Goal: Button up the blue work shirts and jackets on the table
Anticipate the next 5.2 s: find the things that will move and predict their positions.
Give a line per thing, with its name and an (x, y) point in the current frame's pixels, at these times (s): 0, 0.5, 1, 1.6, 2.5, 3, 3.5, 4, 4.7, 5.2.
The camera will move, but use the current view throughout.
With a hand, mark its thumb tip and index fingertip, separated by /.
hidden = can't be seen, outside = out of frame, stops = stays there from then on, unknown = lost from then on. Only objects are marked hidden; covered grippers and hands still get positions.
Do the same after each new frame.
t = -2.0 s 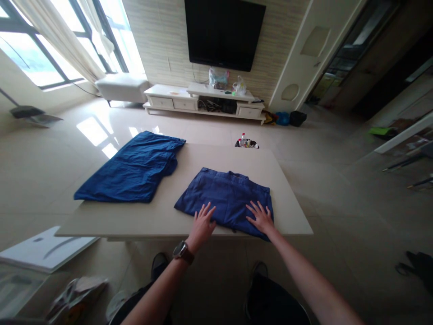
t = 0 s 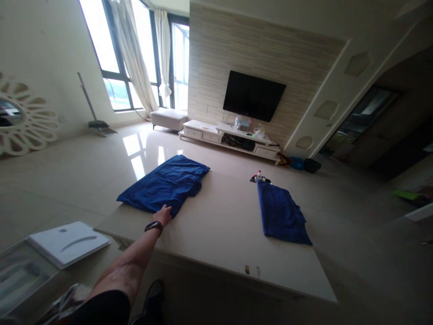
blue work shirt with yellow reflective stripes: (166, 184) (167, 182) (173, 228) hidden outside (266, 221) (275, 112) (243, 232) (239, 222) (239, 218)
left hand: (173, 214)/(175, 210) (155, 154)/(160, 154) unknown

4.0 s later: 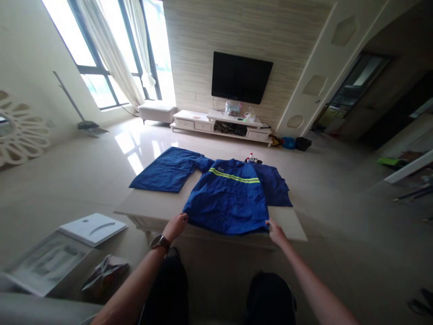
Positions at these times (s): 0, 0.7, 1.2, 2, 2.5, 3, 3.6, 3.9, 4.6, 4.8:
left hand: (186, 219)/(190, 220) (215, 212)/(217, 214) (225, 210)/(226, 222) (229, 212)/(226, 216) (225, 212)/(225, 216) (224, 220)/(220, 228) (224, 211)/(225, 213) stops
right hand: (268, 230)/(267, 226) (220, 234)/(218, 226) (227, 214)/(225, 216) (229, 210)/(228, 213) (227, 209)/(228, 212) (237, 208)/(237, 211) (240, 204)/(240, 209) (232, 210)/(233, 212) (233, 206)/(234, 211) (230, 209)/(233, 209)

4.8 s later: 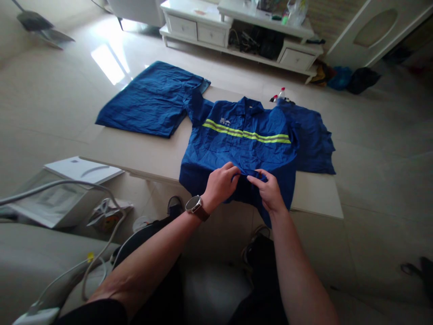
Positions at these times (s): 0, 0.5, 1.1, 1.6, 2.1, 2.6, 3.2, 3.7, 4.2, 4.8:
blue work shirt with yellow reflective stripes: (242, 154) (241, 155) (242, 156) (240, 157) (239, 163) stops
left hand: (238, 175)/(241, 175) (234, 172)/(242, 174) (237, 180)/(244, 184) (229, 192)/(238, 196) (240, 192)/(231, 190) (238, 180)/(238, 177) (238, 176)/(245, 177) stops
right hand: (247, 175)/(252, 173) (248, 175)/(249, 174) (257, 172)/(257, 174) (250, 182)/(250, 173) (247, 180)/(245, 182) (247, 177)/(246, 179) (250, 176)/(249, 178) (252, 177)/(248, 177) (250, 176)/(246, 177) (248, 175)/(247, 177)

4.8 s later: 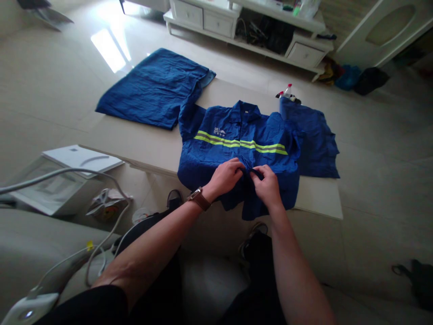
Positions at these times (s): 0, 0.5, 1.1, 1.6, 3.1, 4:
blue work shirt with yellow reflective stripes: (241, 160) (239, 161) (233, 165) (236, 165) (234, 172) (234, 175)
left hand: (239, 171)/(247, 172) (231, 183)/(231, 184) (230, 170)/(232, 168) (239, 174)/(243, 174) (235, 171)/(230, 165) (236, 172)/(240, 175)
right hand: (252, 172)/(250, 173) (264, 176)/(265, 176) (253, 173)/(265, 180) (246, 174)/(243, 175) (249, 175)/(262, 185) (246, 172)/(242, 172)

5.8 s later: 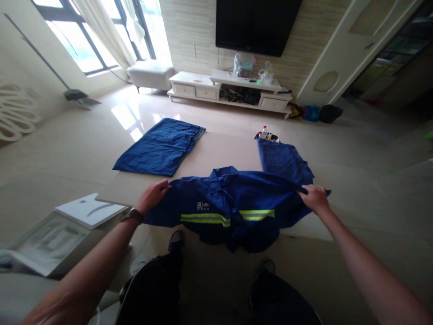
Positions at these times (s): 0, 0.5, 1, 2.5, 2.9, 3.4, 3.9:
blue work shirt with yellow reflective stripes: (229, 211) (231, 198) (228, 199) (228, 201) (228, 200) (227, 193) (222, 185)
left hand: (171, 188)/(169, 190) (173, 145)/(170, 145) (228, 177)/(227, 175) (226, 173)/(229, 174) (187, 161)/(187, 155) (167, 141)/(162, 142) (202, 187)/(203, 177)
right hand: (297, 190)/(298, 189) (309, 168)/(314, 166) (231, 177)/(230, 175) (237, 170)/(235, 174) (267, 169)/(270, 165) (292, 154)/(293, 154) (262, 182)/(260, 177)

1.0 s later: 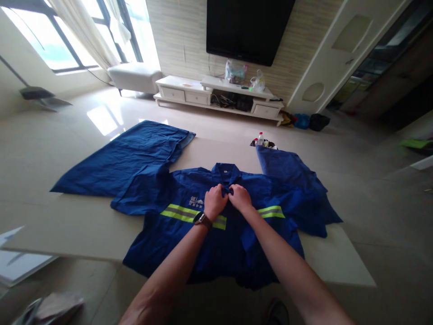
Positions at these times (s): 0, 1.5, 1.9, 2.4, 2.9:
blue work shirt with yellow reflective stripes: (227, 226) (227, 231) (227, 226) (228, 222) (221, 214)
left hand: (226, 195)/(224, 191) (224, 190)/(227, 190) (170, 173)/(171, 166) (138, 147)/(132, 149) (189, 220)/(191, 201)
right hand: (229, 194)/(228, 191) (238, 185)/(235, 191) (274, 182)/(277, 177) (308, 164)/(309, 164) (280, 208)/(275, 199)

